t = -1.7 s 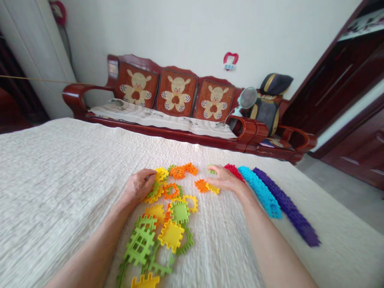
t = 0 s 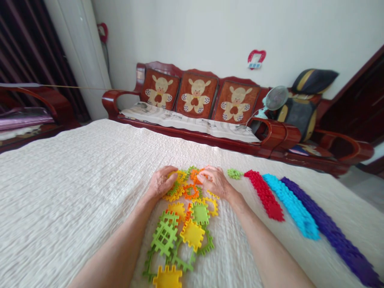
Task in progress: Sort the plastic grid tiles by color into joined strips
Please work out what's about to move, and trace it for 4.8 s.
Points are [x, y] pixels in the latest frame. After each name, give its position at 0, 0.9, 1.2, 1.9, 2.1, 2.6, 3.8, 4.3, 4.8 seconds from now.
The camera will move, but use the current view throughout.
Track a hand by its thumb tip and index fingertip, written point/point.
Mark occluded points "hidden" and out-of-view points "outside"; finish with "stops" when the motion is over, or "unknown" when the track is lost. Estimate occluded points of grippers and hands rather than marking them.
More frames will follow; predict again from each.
green open frame tile: [191, 170] [198, 163] [232, 173] [235, 192] [235, 189] [235, 190] [235, 190] [236, 183] [235, 176]
right hand: [199, 176]/[199, 180] [200, 164]/[198, 163] [232, 176]/[230, 174] [235, 197]/[236, 182] [235, 195]/[236, 181] [242, 179]/[234, 169] [238, 180]/[236, 172] [234, 187]/[237, 180] [233, 179]/[239, 175]

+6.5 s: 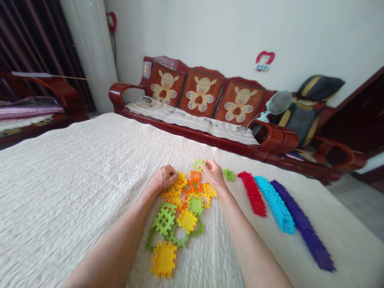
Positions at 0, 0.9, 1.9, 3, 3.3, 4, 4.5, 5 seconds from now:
green lattice tile: [199, 166] [225, 187] [229, 178] stops
green solid square tile: [196, 204] [196, 204] [196, 204] [197, 198] [226, 193] [232, 183] stops
left hand: [176, 174]/[174, 179] [177, 175]/[174, 179] [175, 170]/[175, 175] [176, 174]/[178, 174] [176, 174]/[177, 174] [176, 174]/[177, 174] [177, 174]/[177, 174] [175, 173]/[175, 171]
right hand: [203, 167]/[202, 163] [224, 191]/[229, 183] [224, 180]/[228, 173] [207, 200]/[198, 196] [231, 193]/[222, 186] [232, 190]/[229, 177] [232, 187]/[228, 174] [194, 195]/[188, 182]

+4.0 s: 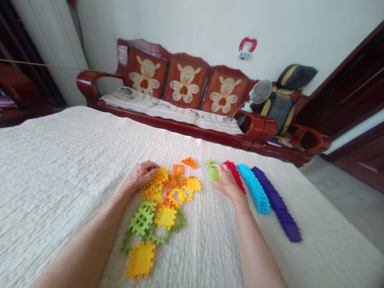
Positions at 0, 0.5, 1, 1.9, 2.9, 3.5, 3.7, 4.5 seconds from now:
green round-hole tile: hidden [146, 183] [146, 183] [169, 175] [207, 171] [216, 176] stops
left hand: [157, 169]/[159, 170] [157, 169]/[159, 170] [155, 169]/[157, 167] [169, 166]/[174, 162] [148, 163]/[151, 160] [149, 163]/[152, 161] [149, 164]/[152, 161] [166, 190]/[169, 174]
right hand: [215, 180]/[212, 167] [215, 177]/[210, 165] [175, 190]/[169, 177] [175, 184]/[176, 168] [202, 175]/[207, 164] [211, 178]/[218, 171] [210, 177]/[219, 170] [182, 187]/[180, 184]

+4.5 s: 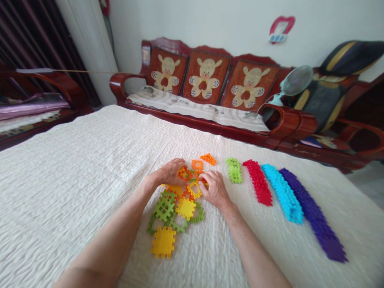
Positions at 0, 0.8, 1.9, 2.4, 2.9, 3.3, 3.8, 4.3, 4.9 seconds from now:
green cut-out tile: [188, 174] [192, 175] [210, 167] [237, 175] [235, 174] [236, 173] [239, 187] stops
yellow solid square tile: [186, 208] [186, 208] [186, 208] [186, 208] [186, 208] [186, 208] [186, 208] [184, 206] [194, 196]
left hand: [185, 183]/[188, 169] [188, 182]/[191, 171] [193, 174]/[194, 163] [170, 154]/[171, 151] [167, 152]/[169, 149] [156, 154]/[159, 151] [152, 191]/[155, 183] [161, 213]/[164, 200] [161, 212]/[164, 200]
right hand: [200, 182]/[199, 179] [203, 178]/[201, 175] [205, 174]/[211, 163] [231, 175]/[240, 170] [230, 176]/[238, 171] [231, 174]/[239, 170] [197, 206]/[196, 197] [186, 222]/[185, 210] [198, 206]/[202, 190]

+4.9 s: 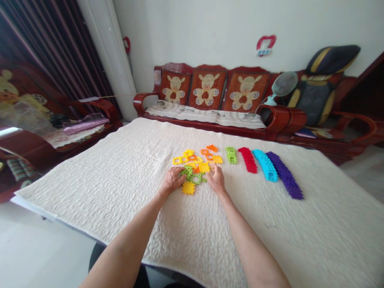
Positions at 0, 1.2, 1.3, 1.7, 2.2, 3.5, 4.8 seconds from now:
green arch-hole tile: [203, 178] [218, 176] [220, 177] [219, 178] [232, 161] [232, 162] hidden
green open frame tile: [197, 179] [197, 179] [197, 179] [197, 179] [197, 179] [195, 176] [232, 164]
right hand: [207, 171]/[209, 163] [223, 178]/[219, 179] [226, 177]/[223, 174] [218, 182]/[220, 173] [229, 165]/[236, 159] [198, 178]/[200, 177] [227, 166]/[235, 160]

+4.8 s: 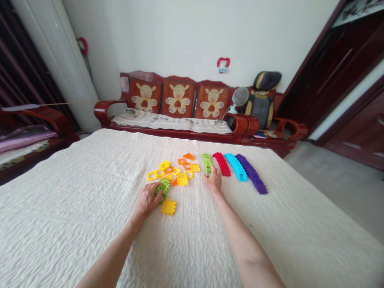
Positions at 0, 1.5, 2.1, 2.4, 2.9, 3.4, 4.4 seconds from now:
green lattice tile: [163, 188] [161, 187] [189, 189] [189, 188] [206, 183] [210, 172] [210, 172]
left hand: [162, 190]/[163, 185] [156, 188]/[158, 180] [156, 187]/[158, 180] [157, 187]/[158, 181] [158, 188]/[159, 182] [157, 188]/[159, 182] [150, 188]/[156, 181]
right hand: [204, 173]/[211, 167] [161, 193]/[162, 182] [197, 188]/[190, 179] [187, 194]/[189, 182] [208, 187]/[203, 177] [213, 178]/[207, 166] [170, 187]/[164, 184]

